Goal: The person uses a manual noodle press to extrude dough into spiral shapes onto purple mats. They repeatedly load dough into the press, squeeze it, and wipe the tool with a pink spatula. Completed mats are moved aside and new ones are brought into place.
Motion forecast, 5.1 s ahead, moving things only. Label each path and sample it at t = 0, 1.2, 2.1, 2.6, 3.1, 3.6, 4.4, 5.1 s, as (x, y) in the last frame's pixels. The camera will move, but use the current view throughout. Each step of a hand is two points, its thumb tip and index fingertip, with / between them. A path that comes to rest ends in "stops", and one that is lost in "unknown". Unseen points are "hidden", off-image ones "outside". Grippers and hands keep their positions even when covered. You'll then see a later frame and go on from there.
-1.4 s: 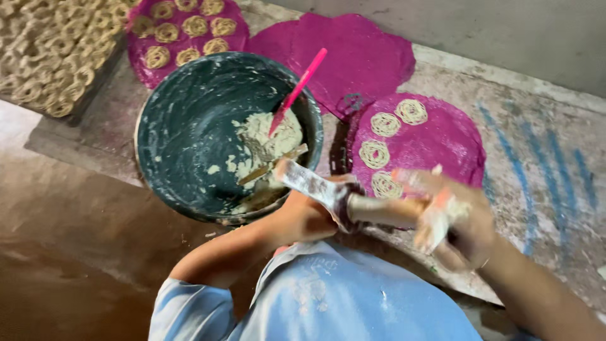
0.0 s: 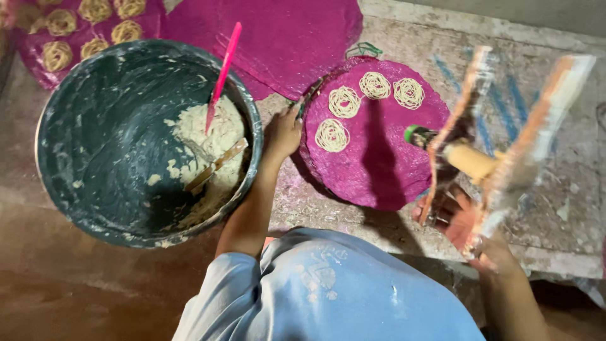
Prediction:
wooden noodle press: (473, 163) (404, 161) (404, 147) (412, 141) (421, 131) (415, 110) (416, 102) (437, 111)
left hand: (301, 116)/(301, 95) (339, 93)/(358, 79) (343, 76)/(373, 86) (341, 176)/(349, 141) (356, 57)/(382, 44) (355, 37)/(368, 36) (371, 82)/(385, 90) (374, 25)/(408, 29)
right hand: (469, 242)/(437, 181) (460, 182)/(428, 199) (450, 171)/(421, 180) (461, 166)/(425, 174) (468, 152)/(434, 177) (455, 129)/(440, 158) (448, 119)/(433, 137) (480, 126)/(447, 155)

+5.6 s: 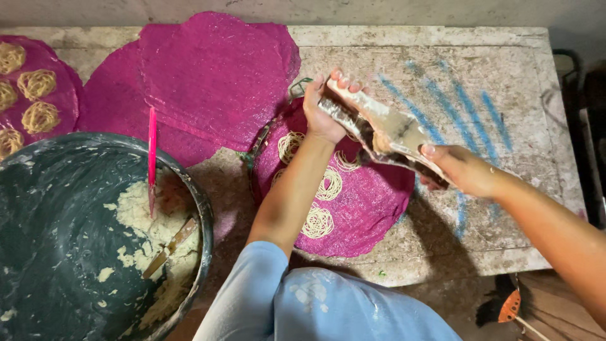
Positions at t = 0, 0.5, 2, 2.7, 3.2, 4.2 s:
wooden noodle press: (388, 135) (387, 127) (381, 215) (384, 202) (395, 185) (381, 166)
left hand: (318, 74)/(333, 79) (318, 62)/(335, 67) (305, 155)/(321, 174) (311, 145)/(344, 153) (332, 210)/(331, 184) (315, 106)/(332, 126)
right hand: (424, 148)/(421, 178) (422, 141)/(420, 167) (422, 229)/(415, 232) (419, 220)/(412, 228) (431, 207)/(419, 211) (418, 183)/(414, 178)

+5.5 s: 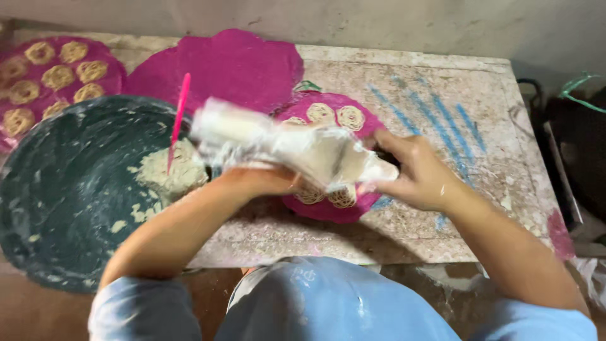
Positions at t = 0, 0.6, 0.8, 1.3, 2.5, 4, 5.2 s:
wooden noodle press: (312, 156) (114, 248) (96, 223) (46, 215) (64, 201) (76, 186) (53, 176)
dough-covered spoon: (184, 198) (184, 198) (177, 202) (163, 211) (109, 204) (87, 207) (184, 205)
left hand: (322, 178)/(333, 145) (86, 283)/(126, 249) (47, 262)/(81, 229) (73, 240)/(55, 227) (85, 224)/(48, 192) (90, 211)/(57, 179) (98, 213)/(83, 188)
right hand: (370, 185)/(370, 147) (197, 229)/(221, 217) (183, 164)/(187, 152) (192, 190)/(180, 178) (122, 197)/(127, 199) (115, 198)/(80, 194) (134, 183)/(98, 150)

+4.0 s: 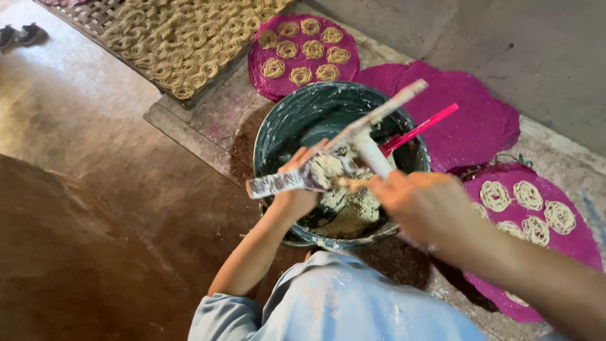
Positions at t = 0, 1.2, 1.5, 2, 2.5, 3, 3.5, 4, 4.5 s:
wooden noodle press: (336, 156) (333, 143) (448, 216) (487, 292) outside outside outside outside (567, 315)
round purple mat: (526, 237) (526, 237) (526, 237) (526, 237) (516, 243) (501, 241) (485, 241) (493, 240) (493, 240)
dark woven steamer tray: hidden hidden hidden hidden (478, 200) (453, 197) (477, 177) hidden hidden
dough-covered spoon: (352, 182) (365, 207) stops
left hand: (328, 178)/(332, 146) (328, 182)/(330, 158) (397, 250)/(415, 220) (465, 312)/(492, 298) (479, 256)/(464, 212) (439, 226)/(440, 214) (449, 192)/(449, 179) (572, 217)/outside (527, 224)/(543, 230)
right hand: (400, 195)/(373, 176) (386, 182)/(390, 147) (549, 201)/(555, 128) (505, 324)/(515, 284) outside/(572, 331) outside outside outside outside

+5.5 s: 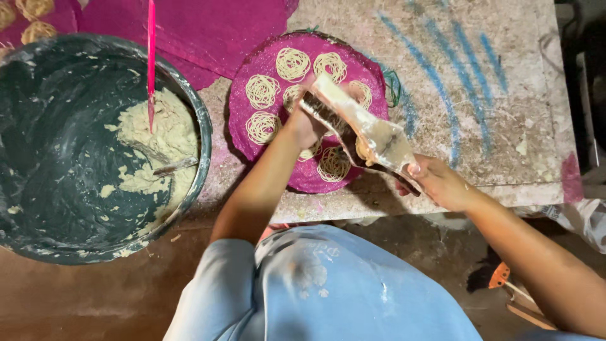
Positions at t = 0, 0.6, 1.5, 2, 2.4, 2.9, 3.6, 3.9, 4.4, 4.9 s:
wooden noodle press: (374, 142) (441, 135) (447, 145) stops
round purple mat: (308, 112) (308, 112) (308, 112) (310, 112) (312, 109) (310, 110) (453, 45) (496, 33) stops
dark woven steamer tray: hidden hidden hidden hidden hidden hidden (318, 90) (318, 90) (321, 98) (333, 103)
left hand: (312, 78)/(349, 94) (265, 171)/(264, 152) (230, 141)/(231, 129) (243, 141)/(234, 135) (248, 133)/(237, 124) (250, 122)/(239, 120) outside outside (265, 64)/(243, 52) (254, 64)/(277, 64)
right hand: (411, 164)/(396, 176) (444, 172)/(434, 164) (399, 130)/(397, 115) (361, 57)/(372, 54) (364, 62)/(376, 56) (368, 53)/(377, 49) outside outside (413, 155)/(413, 125) (387, 122)/(403, 93)

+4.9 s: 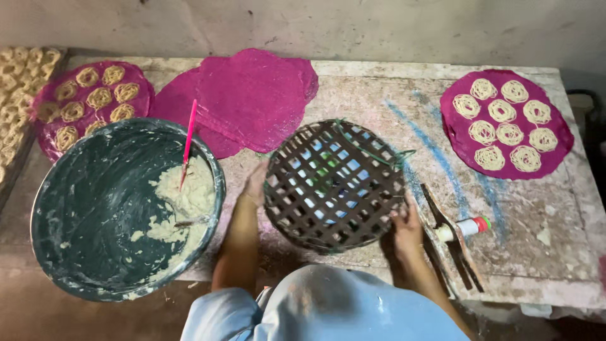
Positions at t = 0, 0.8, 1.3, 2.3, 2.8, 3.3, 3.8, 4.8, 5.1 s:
wooden noodle press: (450, 232) (450, 232) (509, 241) (325, 185) (314, 166) (317, 164) (320, 159) (323, 138) (314, 143)
round purple mat: (258, 99) (248, 89) (343, 161) (343, 180) stops
dark woven steamer tray: (334, 185) (314, 230) stops
left hand: (270, 149)/(290, 148) (260, 102)/(256, 95) (369, 214)/(370, 206) (243, 132)/(265, 133) (241, 122)/(257, 128) (240, 117)/(257, 120) (285, 178)/(289, 163) (254, 101)/(267, 109) (245, 103)/(258, 110)
right hand: (389, 204)/(405, 178) (427, 260)/(470, 240) (478, 264)/(492, 258) (357, 193)/(360, 224) (342, 178)/(358, 202) (345, 171)/(358, 192) (341, 167)/(341, 178) (346, 143)/(357, 160) (338, 146)/(348, 165)

